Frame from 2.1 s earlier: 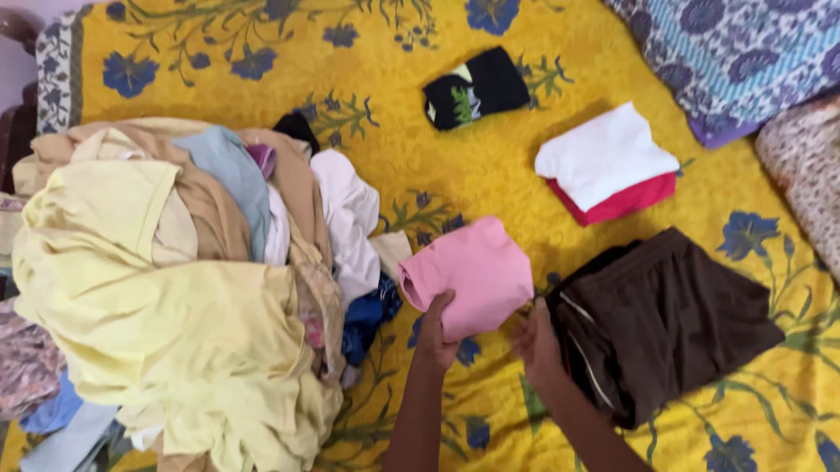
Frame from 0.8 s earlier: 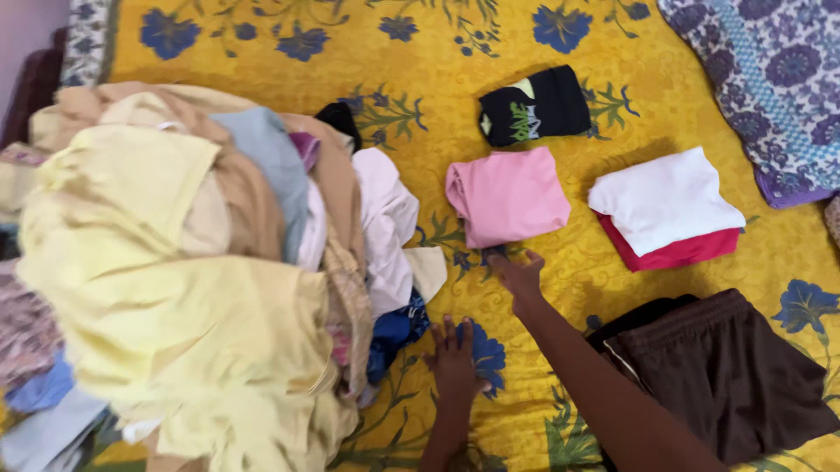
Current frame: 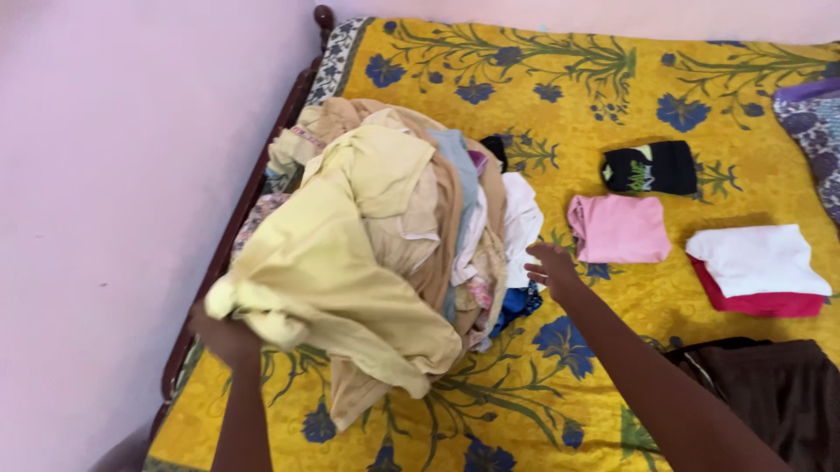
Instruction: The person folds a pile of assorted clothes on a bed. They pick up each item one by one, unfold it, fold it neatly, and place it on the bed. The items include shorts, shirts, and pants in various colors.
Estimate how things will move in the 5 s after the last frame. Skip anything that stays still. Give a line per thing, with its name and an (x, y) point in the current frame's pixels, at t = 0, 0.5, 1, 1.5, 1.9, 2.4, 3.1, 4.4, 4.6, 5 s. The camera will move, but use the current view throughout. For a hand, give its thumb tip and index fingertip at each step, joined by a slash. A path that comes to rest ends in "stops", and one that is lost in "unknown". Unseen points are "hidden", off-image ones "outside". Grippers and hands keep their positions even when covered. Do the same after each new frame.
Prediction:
pale yellow polo shirt: (328, 269) (336, 287) (339, 301) (296, 345) (303, 302) outside (463, 403) (447, 427) (462, 416) (487, 377)
left hand: (233, 308)/(220, 302) (318, 333)/(315, 329) (323, 320)/(299, 303) (244, 311)/(238, 264) (138, 305)/(120, 223) outside/(380, 374) (403, 383)/(378, 342) outside/(375, 381) outside/(305, 391) outside/(226, 347)
right hand: (529, 249)/(533, 246) (423, 245)/(450, 218) (345, 250)/(338, 251) (394, 287)/(388, 259) (462, 299)/(438, 264) outside/(412, 467) (654, 313)/(659, 302) (602, 362)/(552, 328) (757, 315)/(714, 229) outside

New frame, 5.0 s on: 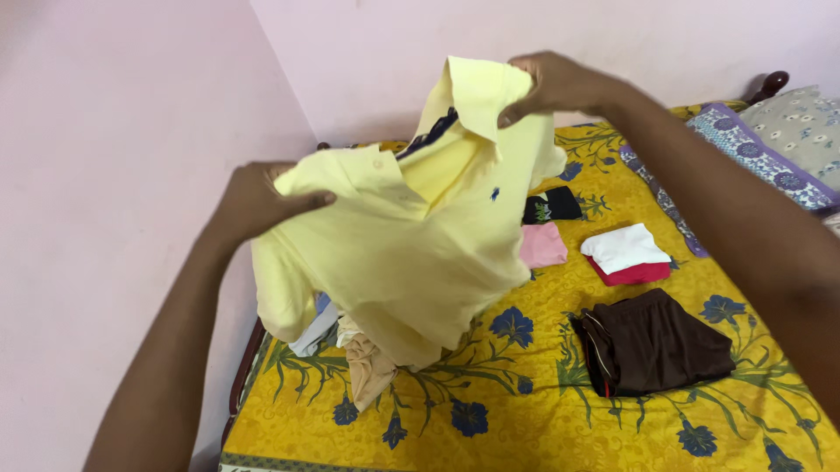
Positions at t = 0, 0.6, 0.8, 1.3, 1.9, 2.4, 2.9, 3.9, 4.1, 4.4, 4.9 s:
pale yellow polo shirt: (413, 236) (450, 281) (453, 267) (450, 243) (435, 200) (447, 233) (443, 251) (475, 163) (475, 169) (485, 204) (518, 109)
left hand: (327, 202)/(311, 186) (383, 244)/(371, 237) (372, 227)/(370, 222) (402, 107)/(407, 126) (394, 92)/(394, 98) (408, 139)/(417, 132) (409, 181)/(374, 159) (386, 243)/(369, 231) (315, 233)/(307, 221) (361, 209)/(350, 221) (363, 131)/(351, 126)
right hand: (504, 128)/(495, 101) (529, 214)/(523, 210) (520, 183)/(506, 173) (486, 92)/(483, 90) (460, 91)/(464, 77) (414, 140)/(425, 122) (412, 170)/(407, 138) outside outside (594, 21)/(606, 7) (735, 60)/(749, 33)

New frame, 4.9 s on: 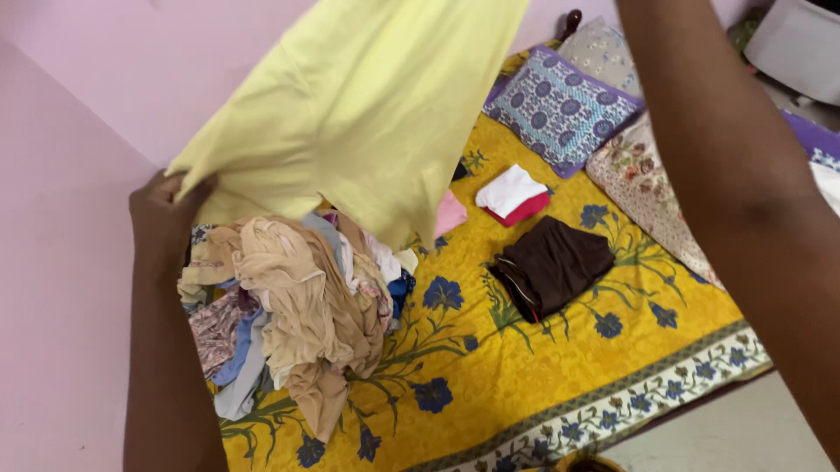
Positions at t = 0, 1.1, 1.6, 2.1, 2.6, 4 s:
pale yellow polo shirt: (367, 118) (478, 346) (456, 312) (443, 316) (457, 346) (437, 305)
left hand: (217, 187)/(203, 184) (503, 361)/(488, 338) (432, 385)/(447, 389) (464, 371)/(457, 377) (443, 391)/(457, 394) (420, 299)/(424, 305)
right hand: (520, 33)/(524, 7) (599, 410)/(579, 393) (481, 299)/(484, 298) (508, 356)/(515, 364) (520, 362)/(519, 372) (463, 298)/(459, 307)

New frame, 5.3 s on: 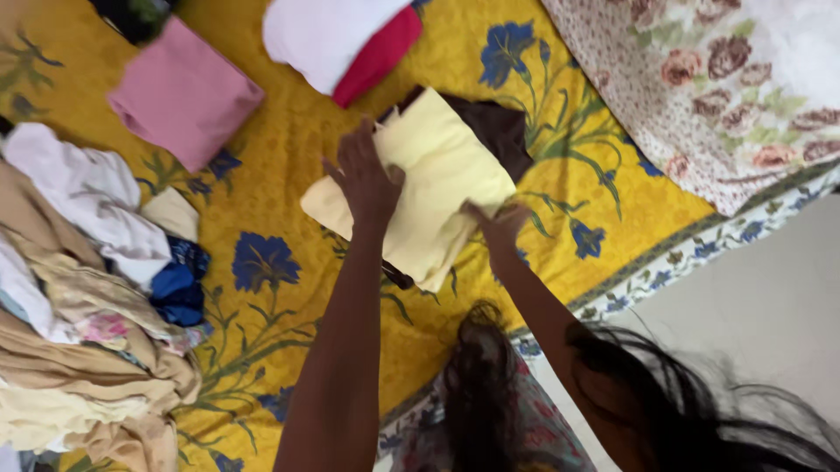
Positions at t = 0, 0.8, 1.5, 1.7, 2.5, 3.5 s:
left hand: (398, 173)/(366, 129) (439, 211)/(390, 163) (416, 280)/(387, 235) (354, 327)/(315, 300) (152, 450)/(141, 434) outside/(68, 462)
right hand: (471, 206)/(503, 201) (402, 183)/(402, 143) (438, 224)/(418, 161) (430, 238)/(416, 180) (23, 306)/(37, 287) (32, 273)/(42, 266)

